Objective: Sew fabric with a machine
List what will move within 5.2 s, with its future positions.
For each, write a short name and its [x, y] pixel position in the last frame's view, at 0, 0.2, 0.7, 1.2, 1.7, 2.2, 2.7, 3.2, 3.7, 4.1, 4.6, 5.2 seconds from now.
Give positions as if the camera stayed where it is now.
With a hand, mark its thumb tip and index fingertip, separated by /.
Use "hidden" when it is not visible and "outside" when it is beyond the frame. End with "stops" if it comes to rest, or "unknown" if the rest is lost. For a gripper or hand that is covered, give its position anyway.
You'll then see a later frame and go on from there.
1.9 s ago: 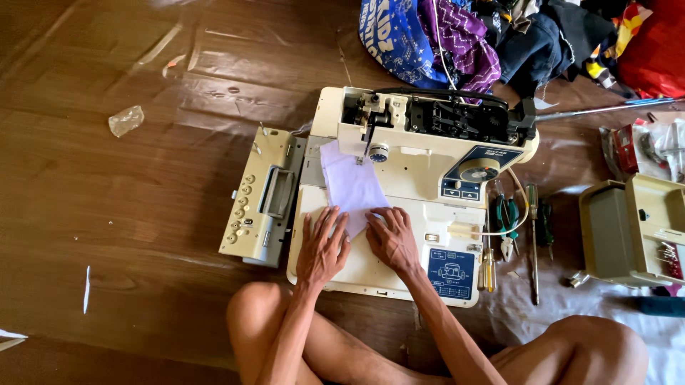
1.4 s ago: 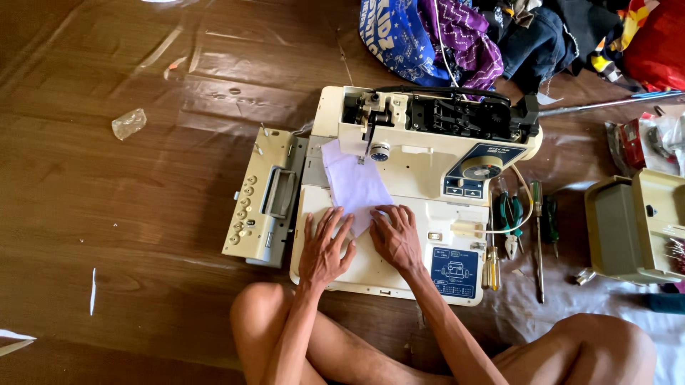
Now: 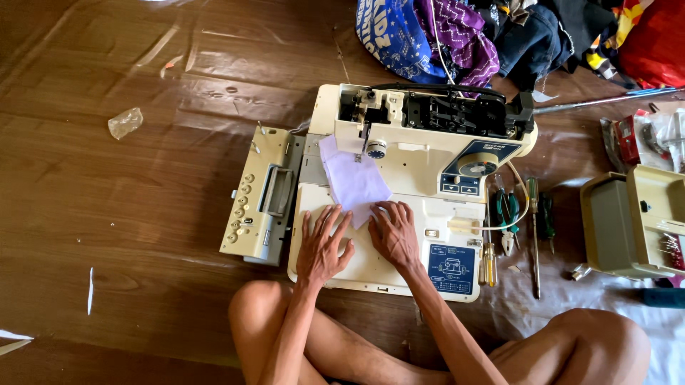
right hand: [373, 219]/[371, 209] [372, 219]/[370, 209] [374, 202]/[374, 195] [380, 156]/[389, 152] [379, 166]/[390, 159] [463, 165]/[506, 171] [462, 162]/[497, 166] [461, 162]/[496, 164] [459, 161]/[497, 162] [458, 164]/[497, 159] [430, 172]/[467, 167] [376, 160]/[388, 155]

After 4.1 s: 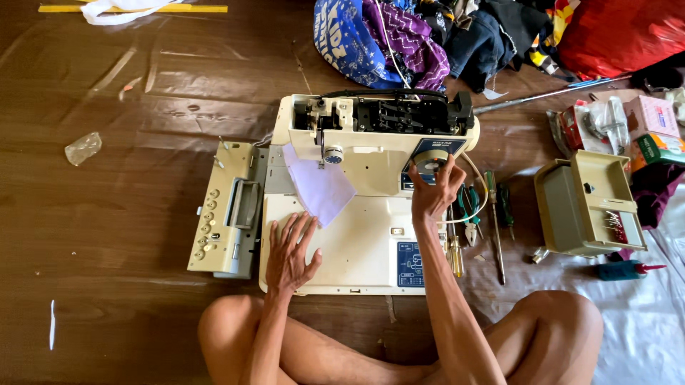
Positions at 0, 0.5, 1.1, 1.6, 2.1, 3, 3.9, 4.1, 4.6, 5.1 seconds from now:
left hand: [319, 249]/[318, 219] [320, 250]/[316, 219] [320, 250]/[317, 220] [321, 251]/[320, 219] [322, 252]/[320, 220] [321, 250]/[320, 219] [321, 249]/[320, 219] [321, 250]/[320, 219] [317, 243]/[318, 218] [318, 226]/[316, 202]
right hand: [414, 163]/[449, 156] [387, 172]/[419, 164] [338, 165]/[349, 159] [325, 213]/[329, 207] [327, 212]/[328, 205] [329, 211]/[329, 205] [329, 211]/[330, 205] [330, 211]/[331, 205] [329, 212]/[329, 206] [326, 217]/[325, 209]

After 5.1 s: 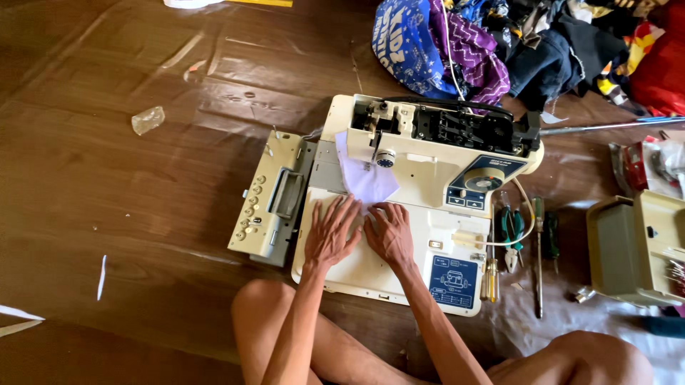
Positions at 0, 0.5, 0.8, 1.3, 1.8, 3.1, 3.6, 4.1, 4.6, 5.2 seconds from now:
right hand: [367, 219]/[368, 211] [367, 221]/[366, 212] [375, 222]/[368, 211] [382, 215]/[378, 206] [382, 213]/[379, 204] [375, 214]/[372, 202] [374, 214]/[371, 202] [374, 214]/[371, 201] [375, 214]/[371, 201] [381, 178]/[393, 168]

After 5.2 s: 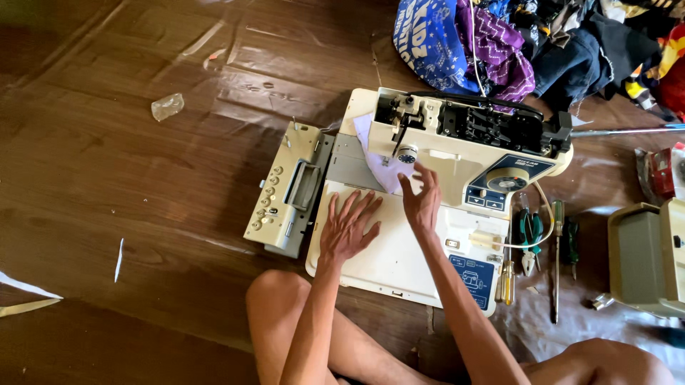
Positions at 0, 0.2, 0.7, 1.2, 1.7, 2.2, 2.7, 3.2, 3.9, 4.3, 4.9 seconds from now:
right hand: [400, 174]/[412, 165] [402, 163]/[414, 157] [407, 173]/[416, 166] [504, 175]/[524, 186] [496, 171]/[521, 182] [495, 176]/[529, 180] [399, 175]/[416, 162] [402, 162]/[417, 161] [392, 196]/[393, 188] stops

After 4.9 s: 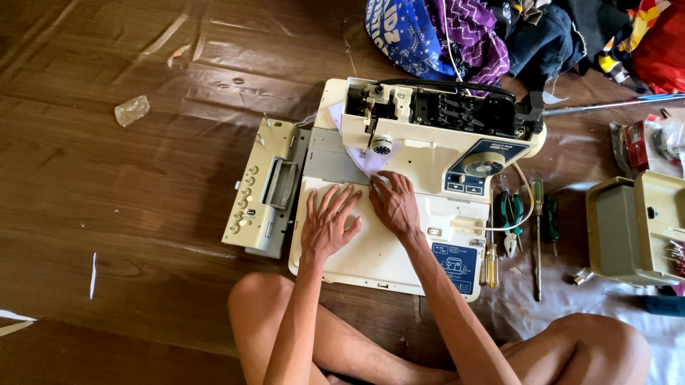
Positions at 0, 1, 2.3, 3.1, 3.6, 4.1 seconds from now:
pale lavender fabric scrap: [361, 155] [360, 152] [361, 152] [361, 190] stops
left hand: [359, 218]/[361, 193] [358, 218]/[361, 193] [384, 203]/[374, 173] [354, 223]/[356, 200] stops
right hand: [373, 188]/[372, 179] [379, 154]/[396, 143] [400, 150]/[403, 143] [367, 220]/[366, 209] [398, 142]/[390, 145] [400, 141]/[399, 137]

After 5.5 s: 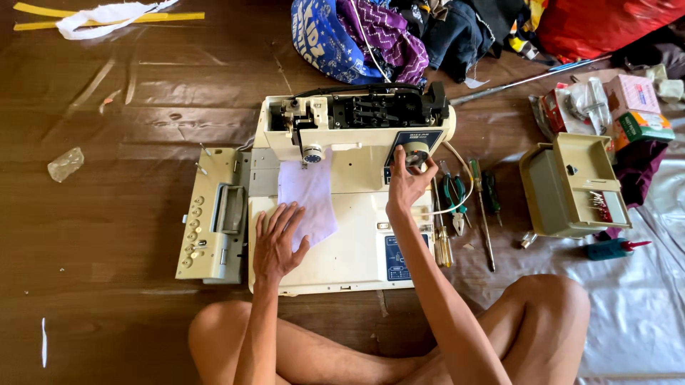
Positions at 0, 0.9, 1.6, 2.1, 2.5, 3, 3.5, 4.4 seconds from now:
right hand: [400, 146]/[425, 157] [399, 152]/[426, 155] [421, 180]/[425, 172] [324, 174]/[329, 164] [321, 162]/[328, 159] [310, 206]/[314, 197] [308, 209]/[312, 203] [308, 207]/[312, 203]

